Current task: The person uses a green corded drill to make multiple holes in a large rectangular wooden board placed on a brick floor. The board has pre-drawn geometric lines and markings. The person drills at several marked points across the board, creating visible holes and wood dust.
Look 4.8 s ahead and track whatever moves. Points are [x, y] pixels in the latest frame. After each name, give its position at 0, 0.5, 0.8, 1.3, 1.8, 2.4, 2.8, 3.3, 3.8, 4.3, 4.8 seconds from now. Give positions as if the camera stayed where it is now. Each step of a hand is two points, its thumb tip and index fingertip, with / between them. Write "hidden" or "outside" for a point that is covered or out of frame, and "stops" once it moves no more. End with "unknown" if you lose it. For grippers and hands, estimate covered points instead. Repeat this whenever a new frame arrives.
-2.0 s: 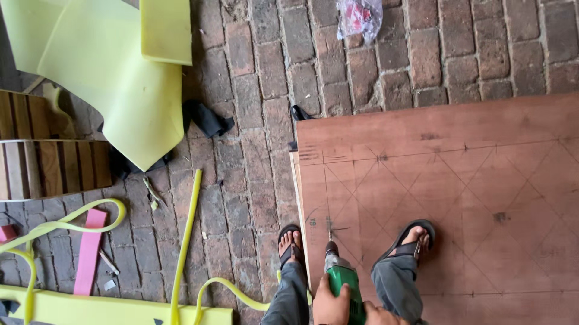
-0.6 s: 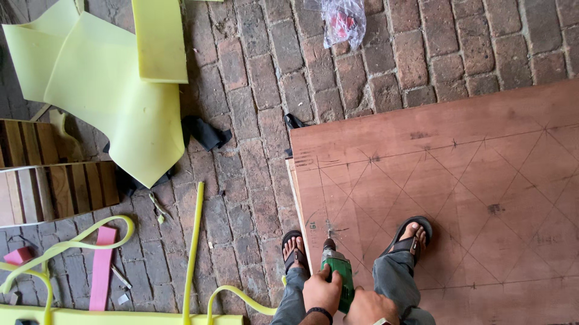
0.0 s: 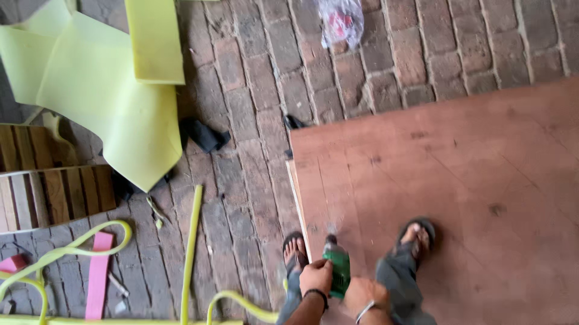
green corded drill: [337, 265] [366, 263] [382, 250] [382, 250] [382, 242] [380, 245] [381, 246] [375, 242] [375, 241] [374, 241] [368, 242]
left hand: [333, 273]/[327, 271] [359, 268]/[349, 263] [375, 248]/[368, 245] [372, 249]/[365, 244] [389, 250]/[372, 242] [379, 248]/[369, 240] [373, 244]/[369, 240] [365, 243]/[360, 232] [363, 242]/[358, 231] [361, 240]/[356, 231] [357, 236]/[353, 228]
right hand: [347, 303]/[356, 295] [384, 310]/[385, 296] [398, 293]/[401, 285] [392, 294]/[397, 287] [396, 294]/[399, 284] [390, 288]/[392, 285] [387, 281]/[390, 277] [387, 283]/[391, 274] [389, 280]/[392, 271] [388, 281]/[393, 272] [386, 272]/[387, 263]

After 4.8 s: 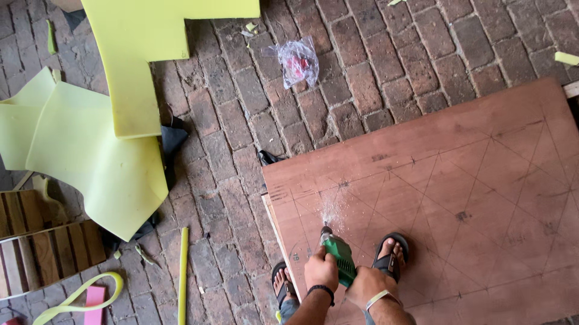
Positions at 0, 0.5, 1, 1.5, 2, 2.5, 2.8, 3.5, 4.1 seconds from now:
green corded drill: [338, 255] [334, 250] [314, 223] [310, 221] [312, 221] [315, 260] [324, 237] [361, 220] [389, 214]
left hand: [328, 249]/[326, 241] [317, 242]/[316, 233] [301, 223]/[298, 213] [297, 219]/[295, 211] [297, 214]/[298, 211] [298, 236]/[299, 233] [314, 214]/[311, 218] [356, 215]/[352, 215] [381, 210]/[378, 206]
right hand: [354, 284]/[356, 275] [344, 282]/[346, 273] [324, 256]/[325, 248] [316, 254]/[322, 249] [310, 251]/[322, 247] [311, 244]/[321, 238] [321, 244]/[326, 239] [369, 255]/[369, 248] [392, 252]/[393, 246]

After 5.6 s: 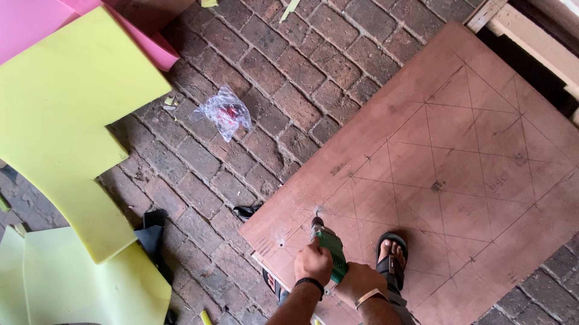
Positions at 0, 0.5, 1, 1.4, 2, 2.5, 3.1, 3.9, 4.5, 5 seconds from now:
green corded drill: [330, 247] [325, 274] [356, 277] [365, 270] [365, 277] [360, 281] [357, 277] [367, 320] stops
left hand: [322, 251]/[320, 242] [311, 258]/[310, 254] [345, 277]/[342, 276] [357, 269]/[353, 272] [354, 270]/[352, 273] [348, 277]/[348, 277] [342, 277]/[341, 278] [352, 315]/[348, 308] stops
right hand: [339, 286]/[346, 281] [337, 276]/[344, 267] [369, 324]/[373, 305] [376, 320]/[377, 306] [376, 319]/[379, 313] outside/[377, 317] outside/[378, 317] outside outside outside

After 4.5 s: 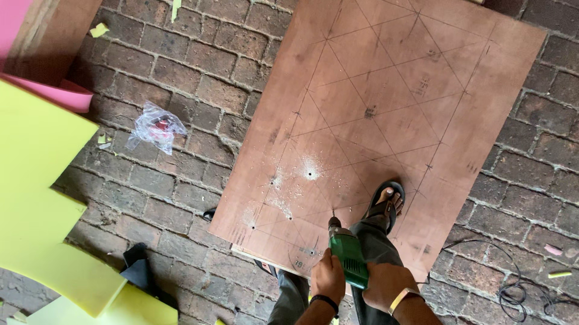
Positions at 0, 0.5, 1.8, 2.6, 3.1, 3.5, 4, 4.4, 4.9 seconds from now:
green corded drill: [346, 251] [348, 251] [340, 255] outside outside outside [390, 258] [391, 257] [395, 254]
left hand: [333, 254]/[332, 250] [335, 255]/[336, 253] [326, 258]/[325, 256] [209, 312]/[210, 303] outside outside [389, 263]/[374, 258] [385, 260]/[373, 259] [386, 258]/[375, 249]
right hand: [369, 288]/[369, 279] [376, 290]/[377, 274] [362, 280]/[363, 269] outside outside outside [403, 307]/[401, 291] [399, 305]/[397, 290] [405, 302]/[407, 291]

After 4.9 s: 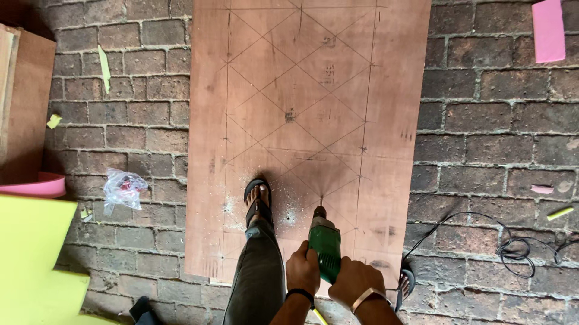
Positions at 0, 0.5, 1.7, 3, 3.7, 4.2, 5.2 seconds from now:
green corded drill: [324, 242] [320, 244] [316, 244] [370, 222] [358, 210] [364, 233] [370, 272]
left hand: [311, 249]/[309, 243] [304, 244]/[313, 252] [305, 246]/[314, 246] [357, 222]/[356, 229] [339, 212]/[349, 221] [355, 250]/[349, 246] [361, 274]/[352, 265]
right hand: [339, 286]/[346, 275] [335, 283]/[342, 276] [335, 286]/[343, 275] [383, 264]/[387, 256] [375, 245]/[381, 240] [362, 266]/[365, 260] [390, 318]/[392, 307]

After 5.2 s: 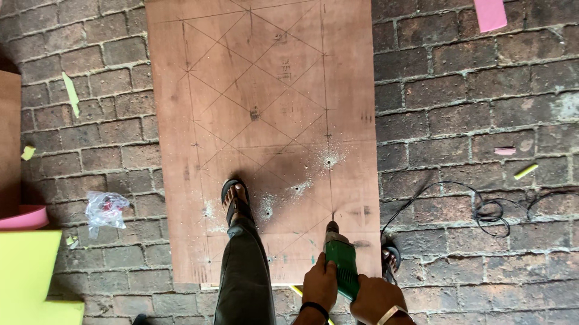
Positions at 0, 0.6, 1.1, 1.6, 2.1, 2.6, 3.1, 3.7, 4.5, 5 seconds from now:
green corded drill: [341, 258] [341, 268] [333, 252] [332, 277] [304, 278] [306, 279] [301, 283] [301, 280] [295, 275] [296, 277]
left hand: [331, 261]/[325, 255] [330, 275]/[325, 266] [317, 260]/[322, 252] [318, 288]/[316, 280] [292, 288]/[290, 292] [290, 284]/[292, 293] [283, 287]/[290, 297] [282, 281]/[287, 291] stops
right hand: [361, 300]/[365, 289] [364, 309]/[368, 291] [355, 290]/[358, 278] [345, 302]/[349, 293] [329, 319]/[333, 308] [321, 321]/[328, 306] [315, 323]/[323, 311] [313, 319]/[320, 307] stops

